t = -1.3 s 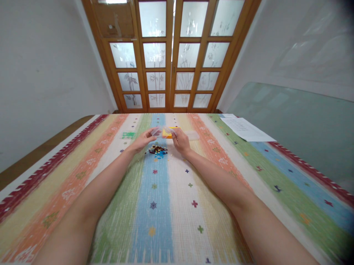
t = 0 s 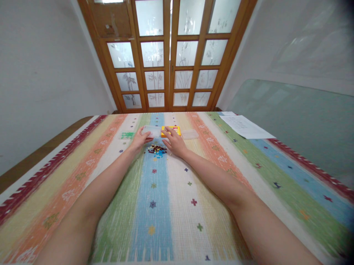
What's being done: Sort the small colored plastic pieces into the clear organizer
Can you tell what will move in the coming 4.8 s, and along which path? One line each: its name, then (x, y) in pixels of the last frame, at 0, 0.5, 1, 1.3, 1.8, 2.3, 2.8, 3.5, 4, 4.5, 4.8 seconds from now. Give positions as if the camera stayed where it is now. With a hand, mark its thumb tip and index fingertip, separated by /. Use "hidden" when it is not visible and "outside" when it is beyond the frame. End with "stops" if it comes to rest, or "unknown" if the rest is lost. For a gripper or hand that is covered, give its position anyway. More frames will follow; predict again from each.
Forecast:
clear plastic container: (152, 132) (141, 133) stops
left hand: (152, 132)/(148, 127) (140, 134)/(133, 129) (140, 134)/(139, 131) (145, 137)/(146, 136) (133, 133)/(133, 130) (128, 137)/(125, 132) (129, 137)/(125, 133) (139, 137)/(139, 134) (137, 138)/(137, 133) stops
right hand: (163, 141)/(161, 131) (164, 140)/(162, 131) (168, 140)/(167, 138) (168, 141)/(166, 138) (172, 138)/(171, 133) (174, 138)/(170, 133) (184, 133)/(182, 131) (184, 134)/(182, 131) (179, 136)/(179, 130) stops

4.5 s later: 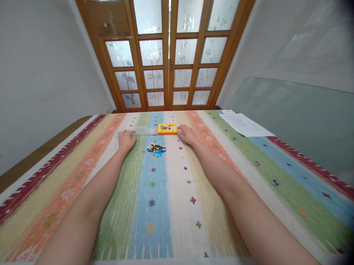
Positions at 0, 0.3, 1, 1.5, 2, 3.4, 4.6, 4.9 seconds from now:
clear plastic container for green pieces: (122, 132) (122, 133) (126, 132) (125, 134) (126, 129) (161, 137) stops
left hand: (135, 136)/(135, 132) (134, 136)/(134, 132) (131, 135)/(131, 130) (127, 138)/(120, 132) (129, 132)/(122, 125) (162, 143)/(159, 130) (153, 136)/(155, 132) (153, 138)/(156, 134)
right hand: (179, 134)/(178, 128) (179, 134)/(178, 128) (180, 133)/(179, 129) (181, 131)/(180, 128) (179, 130)/(177, 128) (169, 134)/(165, 129) stops

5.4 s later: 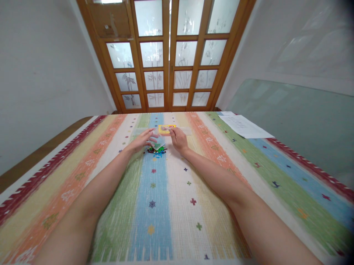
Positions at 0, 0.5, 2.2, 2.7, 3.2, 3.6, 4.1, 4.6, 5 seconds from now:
yellow printed box: (167, 130) (167, 130) (167, 130) (158, 131) (144, 129) stops
clear plastic container: (139, 132) (139, 132) hidden hidden (119, 129) stops
clear plastic container for green pieces: (161, 138) (154, 137) hidden hidden (118, 126) stops
small clear box with white contents: hidden hidden (152, 132) (143, 132) (129, 130) stops
flat clear plastic case: (185, 132) (185, 132) (180, 131) (172, 131) (161, 130) stops
right hand: (171, 131)/(168, 131) (159, 145)/(156, 137) (183, 133)/(183, 130) (175, 135)/(175, 131) (162, 134)/(162, 131) (166, 132)/(166, 128) (178, 134)/(176, 132) stops

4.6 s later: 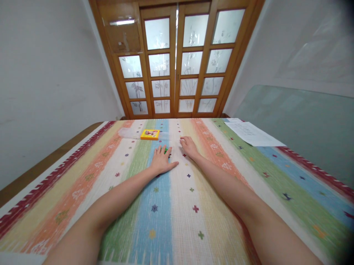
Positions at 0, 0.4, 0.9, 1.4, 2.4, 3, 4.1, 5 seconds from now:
pile of small colored plastic pieces: (165, 152) hidden hidden hidden hidden hidden (136, 147) (130, 149)
left hand: (177, 162)/(171, 148) (173, 152)/(169, 148) (169, 149)/(169, 150) (167, 149)/(167, 150) (168, 149)/(168, 149) (166, 149)/(166, 150) (140, 147)/(139, 148) (136, 151)/(134, 143)
right hand: (181, 140)/(180, 139) (181, 141)/(179, 139) (181, 141)/(179, 140) (181, 142)/(179, 139) (180, 142)/(179, 140) (180, 143)/(179, 140) (180, 143)/(179, 141) (173, 142)/(174, 136)

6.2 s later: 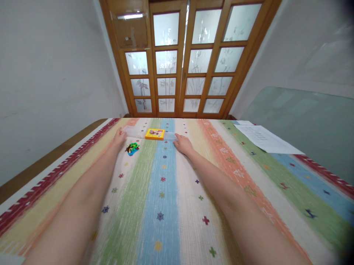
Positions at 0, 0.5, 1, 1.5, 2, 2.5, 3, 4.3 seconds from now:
right hand: (174, 141)/(175, 135) (174, 142)/(174, 133) (173, 141)/(174, 133) (173, 142)/(174, 134) (174, 140)/(176, 132) (179, 142)/(180, 134) (183, 155)/(180, 151) (177, 165)/(176, 153)

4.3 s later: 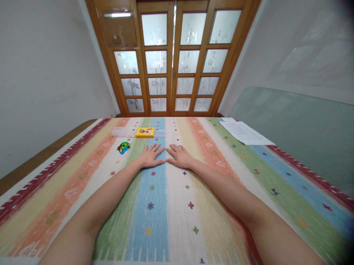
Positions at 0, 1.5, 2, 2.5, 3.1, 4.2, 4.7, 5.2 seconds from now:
yellow printed box: (145, 132) (145, 132) (145, 132) (145, 132) (145, 132) (145, 132) (160, 132) (170, 134)
clear plastic container: (119, 133) (119, 133) (119, 133) (119, 133) (119, 133) (119, 133) (136, 132) hidden
clear plastic container for green pieces: (119, 130) (119, 130) (119, 130) (119, 130) (119, 130) (119, 130) (136, 129) hidden
small clear box with white contents: (131, 133) (131, 133) (131, 133) (131, 133) (131, 133) (131, 133) (146, 133) (155, 135)
flat clear plastic case: (161, 133) (161, 133) (161, 133) (161, 133) (161, 133) (161, 133) (174, 134) (184, 136)
left hand: (164, 161)/(164, 149) (163, 161)/(164, 148) (165, 161)/(166, 149) (165, 161)/(165, 149) (165, 162)/(166, 149) (119, 132)/(116, 128) (132, 134)/(130, 130) unknown

